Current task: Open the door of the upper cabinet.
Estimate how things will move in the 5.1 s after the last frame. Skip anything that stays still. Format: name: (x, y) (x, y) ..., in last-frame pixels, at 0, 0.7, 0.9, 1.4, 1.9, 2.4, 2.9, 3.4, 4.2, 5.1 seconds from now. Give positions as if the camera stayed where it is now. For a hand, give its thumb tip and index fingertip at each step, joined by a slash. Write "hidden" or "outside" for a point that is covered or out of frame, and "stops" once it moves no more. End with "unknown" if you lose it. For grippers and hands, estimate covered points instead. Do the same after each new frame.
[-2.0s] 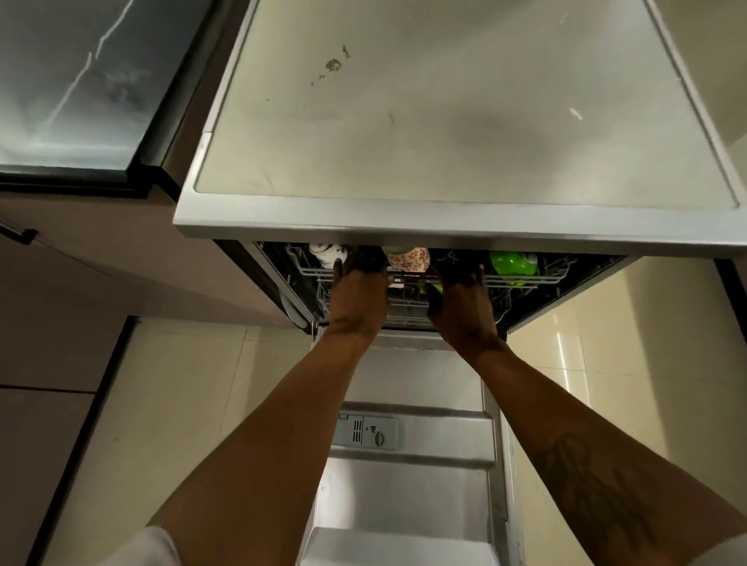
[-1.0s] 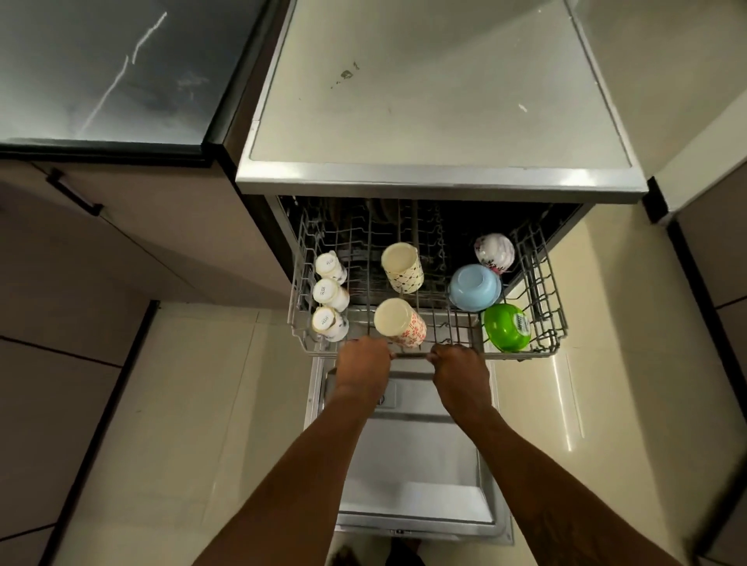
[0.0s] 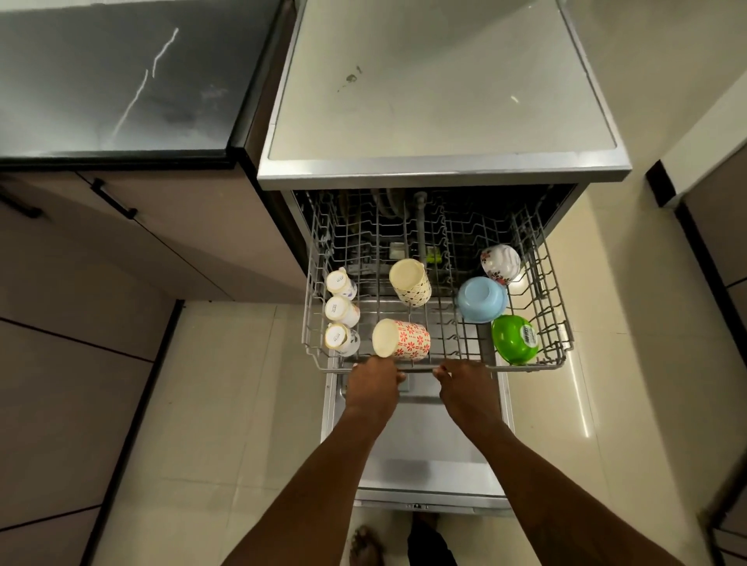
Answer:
left hand: (402, 374)/(389, 374) (317, 227)/(301, 230) (206, 156)/(188, 161) outside outside outside outside outside unknown
right hand: (439, 371)/(441, 377) (372, 234)/(383, 244) (268, 161)/(283, 162) outside outside outside outside outside unknown

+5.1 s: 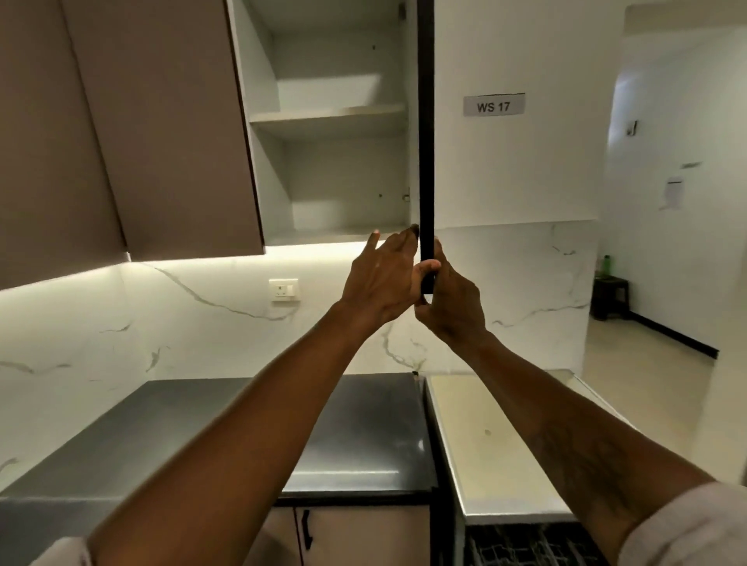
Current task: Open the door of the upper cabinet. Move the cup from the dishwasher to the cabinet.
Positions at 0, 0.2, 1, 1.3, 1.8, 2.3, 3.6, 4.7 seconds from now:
brown cabinet door with paper drawing: (426, 128) (446, 132) (444, 136) (424, 198) stops
red floral mug: hidden hidden hidden outside outside outside outside (234, 369)
cream mug with black dots: hidden hidden hidden outside outside outside (510, 560) (269, 340)
left hand: (433, 257)/(414, 225) (464, 259)/(438, 230) (531, 258)/(499, 237) (537, 360)/(500, 345) outside outside outside (238, 374)/(237, 332)
right hand: (417, 292)/(432, 239) (442, 292)/(453, 252) (509, 289)/(513, 259) (534, 362)/(533, 323) outside/(583, 549) outside outside/(492, 531) (261, 350)/(263, 308)

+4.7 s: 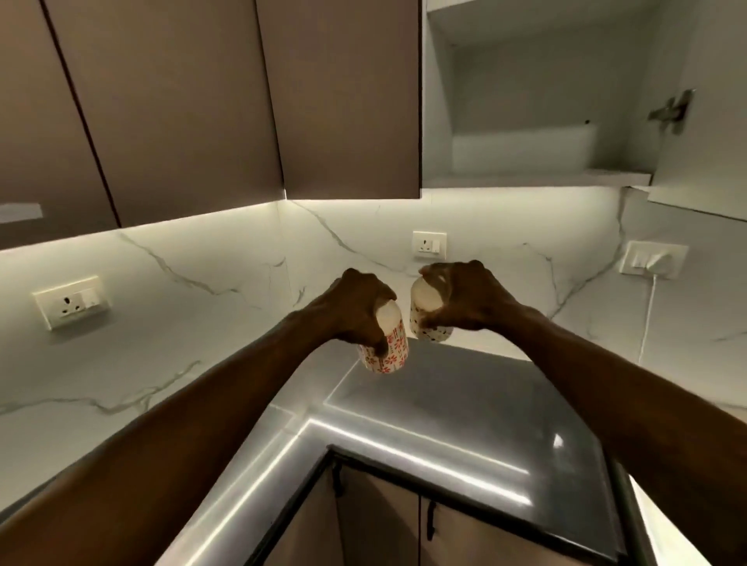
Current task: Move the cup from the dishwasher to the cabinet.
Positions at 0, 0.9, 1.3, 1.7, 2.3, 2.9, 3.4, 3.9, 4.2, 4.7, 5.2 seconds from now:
red floral mug: (385, 341) (451, 151) (451, 151) stops
cream mug with black dots: (430, 310) (477, 145) (472, 156) stops
left hand: (390, 350)/(391, 293) (452, 151)/(462, 118) (455, 149)/(465, 125) (451, 149)/(461, 135) (444, 148)/(454, 133) (436, 170)/(443, 122) (451, 231)/(461, 181) (506, 342)/(513, 282) (562, 409)/(566, 331) outside/(734, 564) outside
right hand: (419, 323)/(424, 268) (459, 130)/(464, 115) (459, 137)/(460, 132) (454, 140)/(454, 140) (463, 152)/(466, 126) (465, 172)/(479, 146) (485, 231)/(492, 195) (543, 333)/(539, 284) (593, 407)/(585, 345) outside outside

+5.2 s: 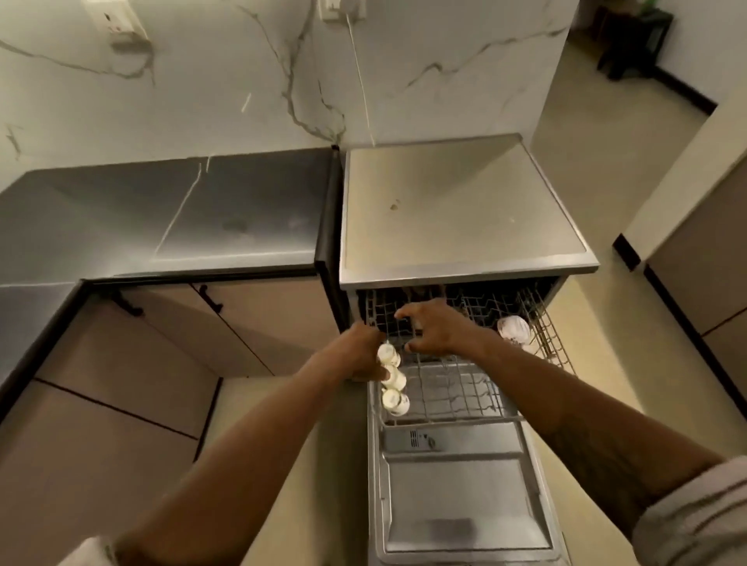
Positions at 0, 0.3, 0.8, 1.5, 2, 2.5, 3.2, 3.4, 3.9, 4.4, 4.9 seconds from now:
small white teacup: (396, 403) (396, 403) (399, 403) (401, 389) (289, 330) (68, 279) outside outside outside outside outside
small white teacup: (394, 378) (394, 378) (388, 375) (409, 352) (339, 314) (131, 270) outside outside outside outside outside
left hand: (391, 377)/(382, 352) (397, 396)/(391, 384) (390, 405)/(392, 392) (392, 394)/(393, 379) (278, 339)/(274, 320) (44, 298)/(43, 267) outside outside outside outside outside
right hand: (407, 352)/(397, 315) (409, 379)/(397, 358) (394, 381)/(388, 368) (410, 366)/(406, 346) (332, 331)/(330, 304) (111, 294)/(126, 259) outside outside outside outside outside

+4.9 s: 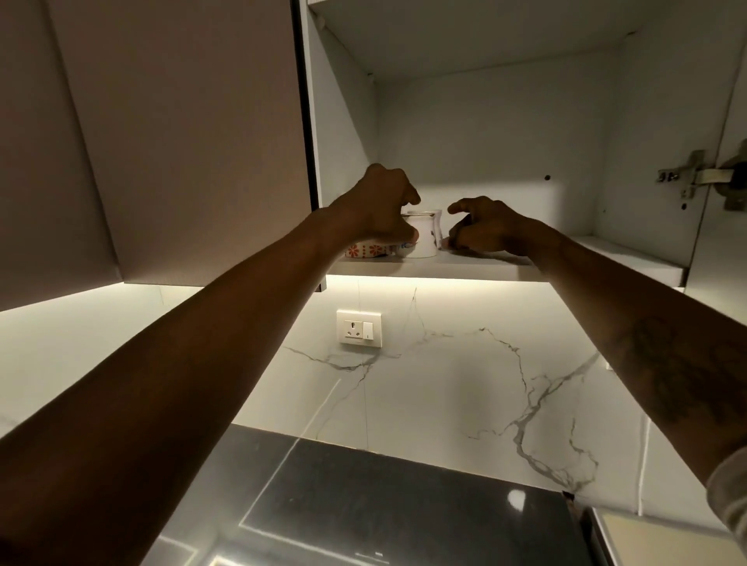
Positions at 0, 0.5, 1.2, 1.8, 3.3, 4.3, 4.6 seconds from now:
left hand: (418, 233)/(413, 194) (376, 318)/(376, 261) outside unknown
right hand: (445, 244)/(448, 221) (456, 301)/(469, 261) outside unknown

